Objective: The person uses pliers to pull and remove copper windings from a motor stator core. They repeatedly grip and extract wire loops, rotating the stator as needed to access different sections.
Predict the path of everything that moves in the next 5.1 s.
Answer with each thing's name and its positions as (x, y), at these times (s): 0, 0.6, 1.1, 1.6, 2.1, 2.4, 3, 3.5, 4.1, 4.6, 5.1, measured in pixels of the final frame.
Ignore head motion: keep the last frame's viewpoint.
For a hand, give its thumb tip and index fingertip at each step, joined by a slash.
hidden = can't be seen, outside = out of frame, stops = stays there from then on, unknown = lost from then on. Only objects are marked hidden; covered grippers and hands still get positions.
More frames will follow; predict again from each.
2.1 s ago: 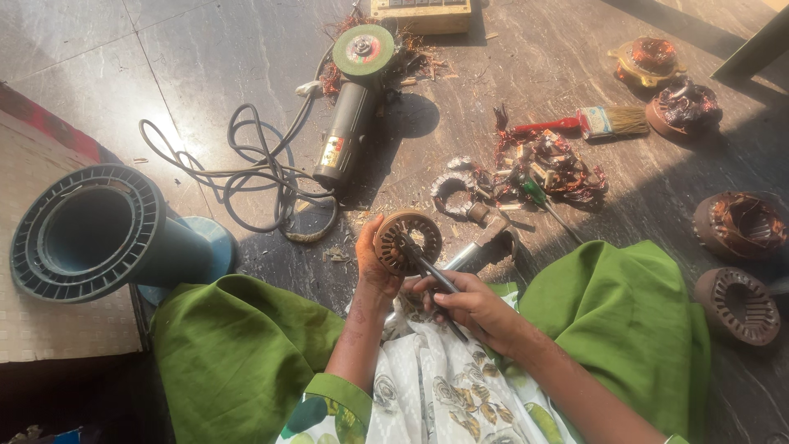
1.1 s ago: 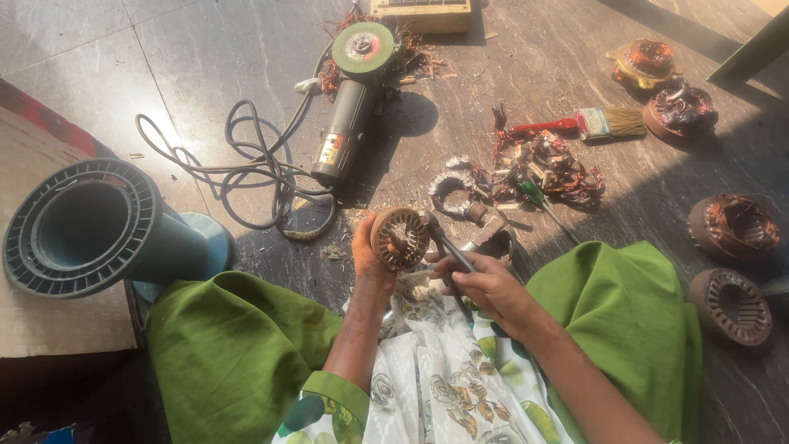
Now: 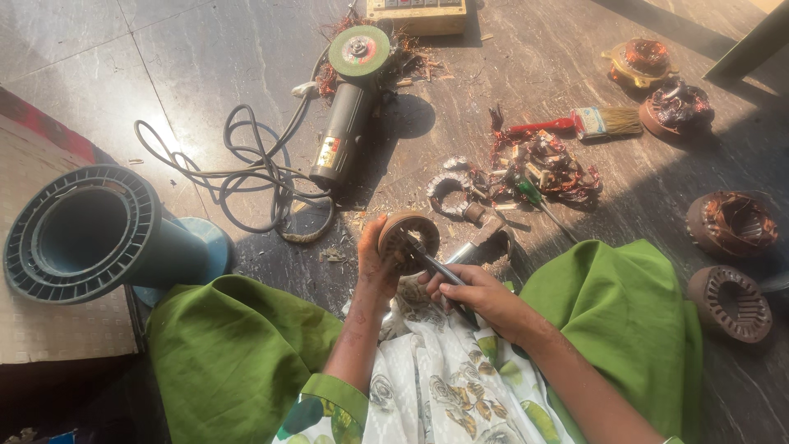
brown slotted stator core: (408, 243) (407, 242) (408, 242) (403, 240) (388, 238) (391, 238) (408, 243) (419, 246) (419, 246) (421, 245) (414, 232)
metal pliers: (440, 269) (439, 270) (440, 269) (442, 265) (463, 247) (476, 249) (457, 262) (437, 261) (435, 262) (455, 281) (467, 248)
left hand: (380, 207)/(403, 211) (380, 205)/(401, 214) (380, 207)/(403, 213) (375, 205)/(392, 210) (348, 206)/(378, 201) (357, 202)/(384, 205) (389, 211)/(385, 224) (370, 222)/(364, 212) (379, 221)/(375, 208) (416, 239)/(399, 228) (405, 227)/(390, 210)
right hand: (443, 290)/(430, 289) (441, 290)/(430, 291) (440, 288)/(430, 292) (444, 278)/(434, 290) (458, 260)/(454, 275) (470, 260)/(456, 261) (454, 275)/(455, 268) (446, 294)/(454, 281) (449, 293)/(454, 278) (456, 290)/(451, 295) (466, 265)/(464, 261)

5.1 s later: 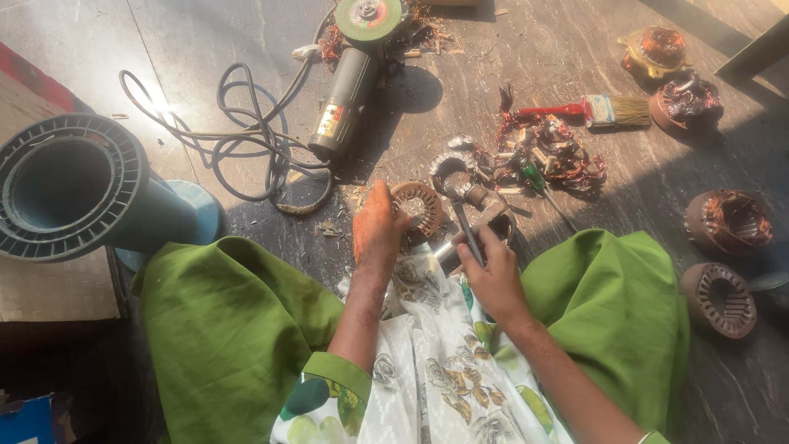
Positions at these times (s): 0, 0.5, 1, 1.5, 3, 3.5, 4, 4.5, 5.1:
brown slotted stator core: (414, 211) (407, 199) (402, 201) (402, 204) (404, 205) (414, 199) (409, 183) (393, 201) (399, 197)
metal pliers: (466, 231) (436, 238) (439, 239) (439, 238) (473, 233) (475, 234) (463, 234) stops
left hand: (404, 206)/(390, 187) (401, 197)/(374, 170) (399, 187)/(379, 159) (399, 193)/(383, 165) (395, 189)/(387, 185) (400, 186)/(402, 180) (392, 174)/(400, 176) (387, 179)/(372, 169) (382, 181)/(387, 178)
right hand: (463, 248)/(462, 244) (435, 252)/(445, 248) (434, 261)/(431, 242) (443, 265)/(442, 250) (463, 241)/(460, 233) (464, 243)/(462, 236) (455, 246)/(455, 241) stops

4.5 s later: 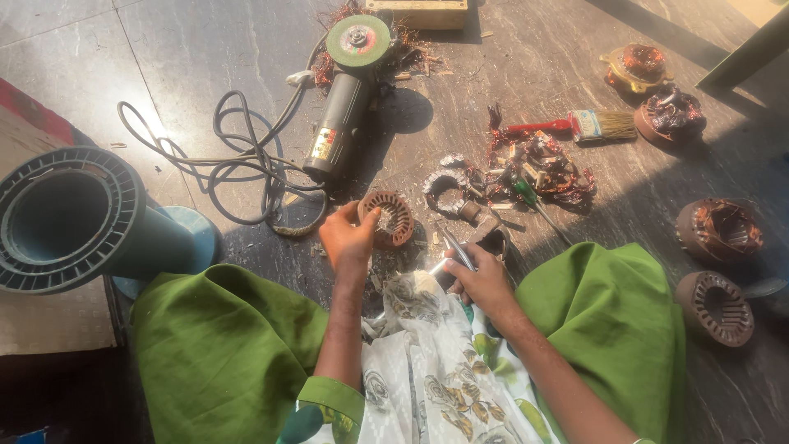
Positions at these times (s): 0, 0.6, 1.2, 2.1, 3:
brown slotted stator core: (386, 218) (392, 214) (387, 228) (404, 227) (400, 230)
metal pliers: (457, 252) (456, 251) (456, 251) (460, 228) (440, 222)
left hand: (381, 197)/(366, 187) (376, 199)/(380, 195) (385, 208)/(361, 191) (396, 226)/(408, 190) (409, 229)/(389, 175)
right hand: (447, 263)/(448, 256) (449, 265)/(449, 261) (448, 262)/(447, 258) (454, 259)/(457, 260) (439, 243)/(453, 188)

